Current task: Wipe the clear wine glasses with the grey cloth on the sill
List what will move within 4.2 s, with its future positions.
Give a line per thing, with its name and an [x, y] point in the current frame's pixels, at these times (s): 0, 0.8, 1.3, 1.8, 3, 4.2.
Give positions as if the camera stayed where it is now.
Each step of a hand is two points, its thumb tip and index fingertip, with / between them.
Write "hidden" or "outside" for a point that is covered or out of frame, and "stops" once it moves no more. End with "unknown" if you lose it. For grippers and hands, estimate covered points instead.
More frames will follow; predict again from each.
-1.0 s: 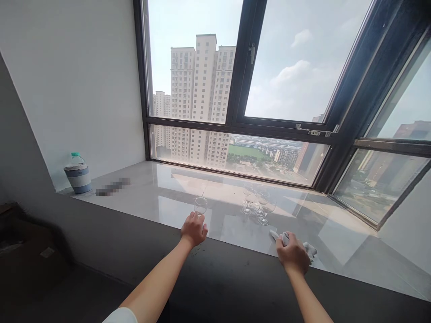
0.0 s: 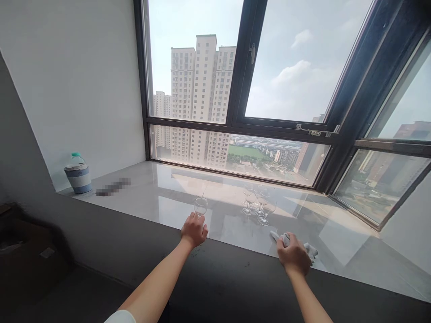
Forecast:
grey cloth: [291, 242] [291, 242] [291, 242] [291, 243] [296, 242] [266, 210]
right hand: [283, 237]/[286, 234] [282, 237]/[286, 234] [283, 237]/[286, 234] [282, 237]/[286, 234] [286, 238]/[300, 235] [259, 213]/[274, 204]

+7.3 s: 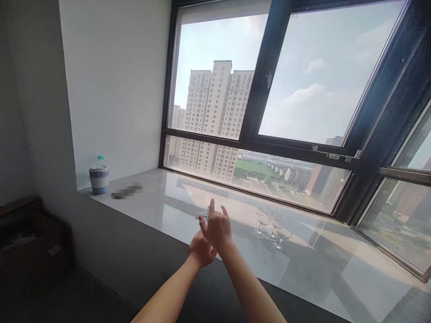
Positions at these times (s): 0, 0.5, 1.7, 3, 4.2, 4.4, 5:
grey cloth: [206, 216] [205, 217] hidden [209, 215] [216, 210] [220, 203] [216, 233]
left hand: [215, 246]/[217, 231] [214, 247]/[216, 233] [214, 246]/[217, 231] [215, 245]/[214, 239] [217, 245]/[215, 238] [217, 246]/[215, 239] [211, 247]/[211, 220]
right hand: [201, 216]/[213, 199] [199, 216]/[213, 198] [200, 215]/[209, 200] [210, 211]/[214, 198] [226, 200]/[229, 195] [230, 193]/[234, 189] [223, 223]/[225, 219]

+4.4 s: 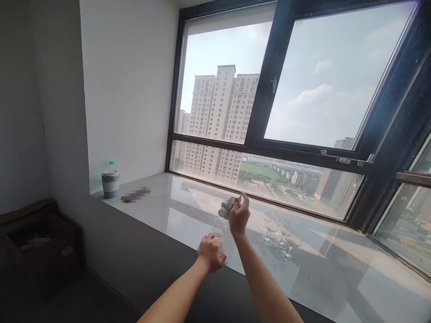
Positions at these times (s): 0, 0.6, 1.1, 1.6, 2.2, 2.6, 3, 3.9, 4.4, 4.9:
grey cloth: [228, 208] [224, 239] [250, 263] [309, 282] [312, 278] [312, 277] [312, 277] [314, 279] stops
clear wine glass: [218, 233] [208, 236] [208, 231] [211, 230] [251, 231] [284, 244] [285, 239] [264, 229] [202, 201] [202, 200]
left hand: [225, 252]/[222, 245] [219, 253]/[218, 226] [219, 252]/[220, 230] [218, 251]/[221, 230] [251, 256]/[255, 239] [284, 265]/[284, 248] [285, 259]/[281, 247] [263, 254]/[261, 240] [205, 216]/[202, 210] [210, 209]/[201, 205]
right hand: [238, 199]/[241, 194] [230, 229]/[232, 225] [254, 247]/[254, 237] [315, 272]/[319, 267] [324, 274]/[326, 272] [327, 274]/[329, 272] [328, 275]/[329, 272] [331, 277]/[330, 274] stops

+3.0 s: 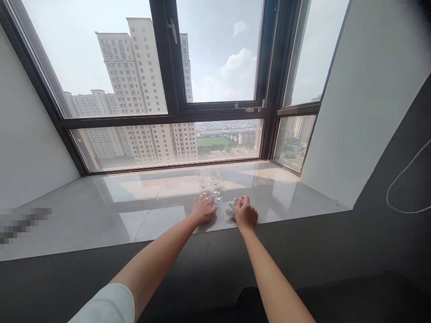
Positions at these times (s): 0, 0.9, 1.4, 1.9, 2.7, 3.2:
clear wine glass: [205, 191] [189, 192] [126, 194] [126, 193] [121, 196] [121, 196]
left hand: [215, 206]/[213, 198] [198, 211]/[197, 201] [140, 206]/[138, 202] [144, 197]/[135, 197] [190, 202]/[185, 213] [198, 195]/[195, 196]

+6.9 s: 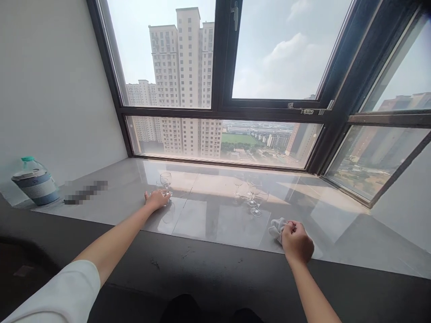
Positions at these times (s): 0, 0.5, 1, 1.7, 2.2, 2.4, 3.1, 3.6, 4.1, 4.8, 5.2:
clear wine glass: [257, 200] [257, 200] [257, 200] [257, 200] [256, 196] [248, 195] [165, 197] [151, 193] [155, 191] stops

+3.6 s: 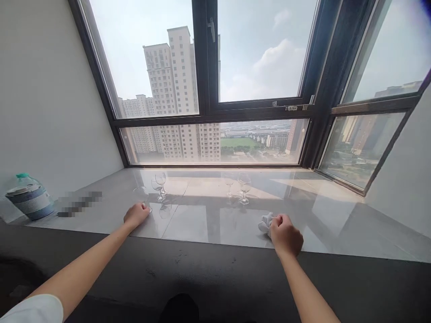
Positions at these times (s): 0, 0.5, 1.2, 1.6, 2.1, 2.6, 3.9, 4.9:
clear wine glass: [230, 187] [230, 187] [230, 187] [230, 187] [230, 187] [230, 185] [173, 182] [173, 185]
left hand: [148, 208]/[145, 212] [153, 206]/[151, 209] [152, 207]/[151, 209] [152, 205]/[149, 207] [160, 205]/[155, 213] [240, 199]/[234, 195] [177, 194]/[175, 196] [175, 191]/[170, 189]

